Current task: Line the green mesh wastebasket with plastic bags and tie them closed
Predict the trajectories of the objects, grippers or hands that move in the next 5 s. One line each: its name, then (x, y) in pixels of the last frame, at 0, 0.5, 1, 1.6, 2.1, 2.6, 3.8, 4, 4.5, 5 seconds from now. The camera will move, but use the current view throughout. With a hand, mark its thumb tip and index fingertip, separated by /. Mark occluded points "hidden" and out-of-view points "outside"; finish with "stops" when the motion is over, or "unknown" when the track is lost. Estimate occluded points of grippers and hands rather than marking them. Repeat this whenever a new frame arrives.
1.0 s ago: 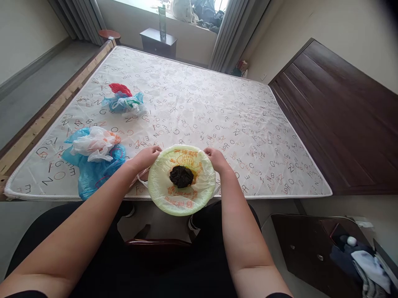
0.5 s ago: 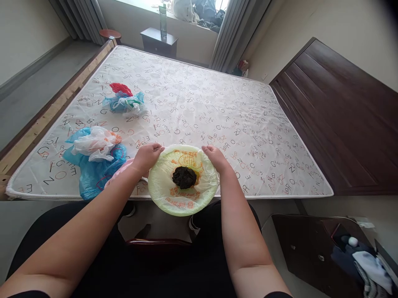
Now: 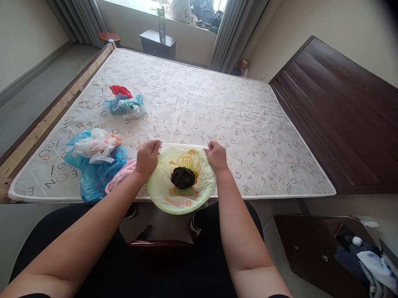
green mesh wastebasket: (182, 182) (174, 174) (176, 174) (185, 140) stops
white plastic bag with dark waste: (182, 175) (174, 168) (176, 169) (184, 144) (184, 142) (183, 142) (185, 141) (185, 145) (185, 141) (185, 147)
left hand: (159, 144)/(161, 144) (147, 137)/(146, 137) (147, 166)/(149, 168) (153, 150)/(148, 149) (160, 152)/(154, 152) (166, 153)/(161, 152) (144, 137)/(137, 132) (154, 141)/(153, 138) (104, 120)/(124, 118) unknown
right hand: (206, 150)/(212, 151) (208, 157)/(212, 156) (207, 169)/(205, 162) (205, 149)/(207, 150) (209, 149)/(214, 148) (202, 149)/(205, 149) (226, 138)/(235, 129) (214, 141)/(217, 141) (252, 135)/(245, 138) (228, 134)/(233, 133)

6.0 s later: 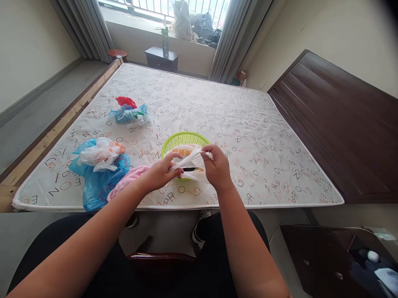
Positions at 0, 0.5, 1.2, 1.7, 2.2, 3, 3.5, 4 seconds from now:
left hand: (183, 172)/(183, 162) (178, 161)/(169, 145) (178, 159)/(176, 170) (162, 147)/(165, 157) (182, 163)/(185, 160) (181, 158)/(175, 157) (185, 164)/(179, 164) (187, 172)/(187, 170)
right hand: (203, 152)/(201, 153) (203, 150)/(202, 149) (181, 164)/(178, 163) (196, 157)/(194, 159) (180, 167)/(179, 165) (188, 166)/(187, 165) (180, 168)/(182, 162) unknown

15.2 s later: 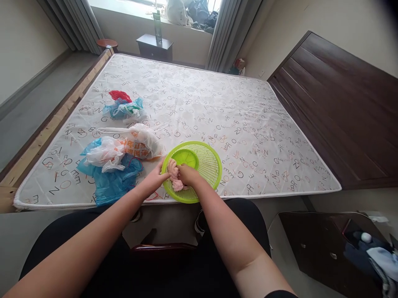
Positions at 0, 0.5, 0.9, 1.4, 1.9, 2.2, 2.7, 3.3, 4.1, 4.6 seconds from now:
green mesh wastebasket: (192, 171) (189, 167) (199, 182) (196, 184) (189, 171) (197, 163) stops
pink cloth: (175, 175) (177, 177) (188, 180) (185, 187) (188, 169) (191, 151) (179, 149) (147, 154) (161, 172) (161, 172)
left hand: (175, 174)/(170, 158) (177, 180)/(176, 164) (181, 193)/(185, 178) (180, 195)/(187, 178) (180, 181)/(180, 170) (180, 170)/(180, 166) (172, 170)/(165, 152) (152, 158)/(148, 150) (117, 160)/(110, 161) (122, 173)/(118, 166)
right hand: (176, 176)/(175, 170) (178, 184)/(177, 180) (189, 177)/(188, 174) (180, 181)/(181, 178) unknown

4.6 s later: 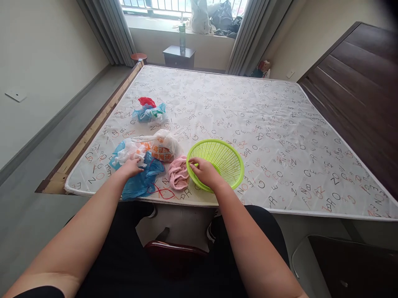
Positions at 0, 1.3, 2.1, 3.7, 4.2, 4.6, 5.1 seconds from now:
blue bag with red drawstring: (141, 178) (139, 175) (146, 168) (204, 159) (195, 158) (229, 157) (231, 195)
left hand: (144, 170)/(141, 163) (159, 179)/(156, 181) (141, 138)/(137, 134) (181, 145)/(178, 147) (203, 177)/(195, 174) (170, 149)/(175, 135) (205, 183)/(209, 180)
right hand: (191, 166)/(186, 164) (190, 166)/(186, 163) (190, 162)/(187, 162) (254, 138)/(251, 140) (214, 159)/(208, 149) (280, 131)/(271, 135) (245, 161)/(237, 163)

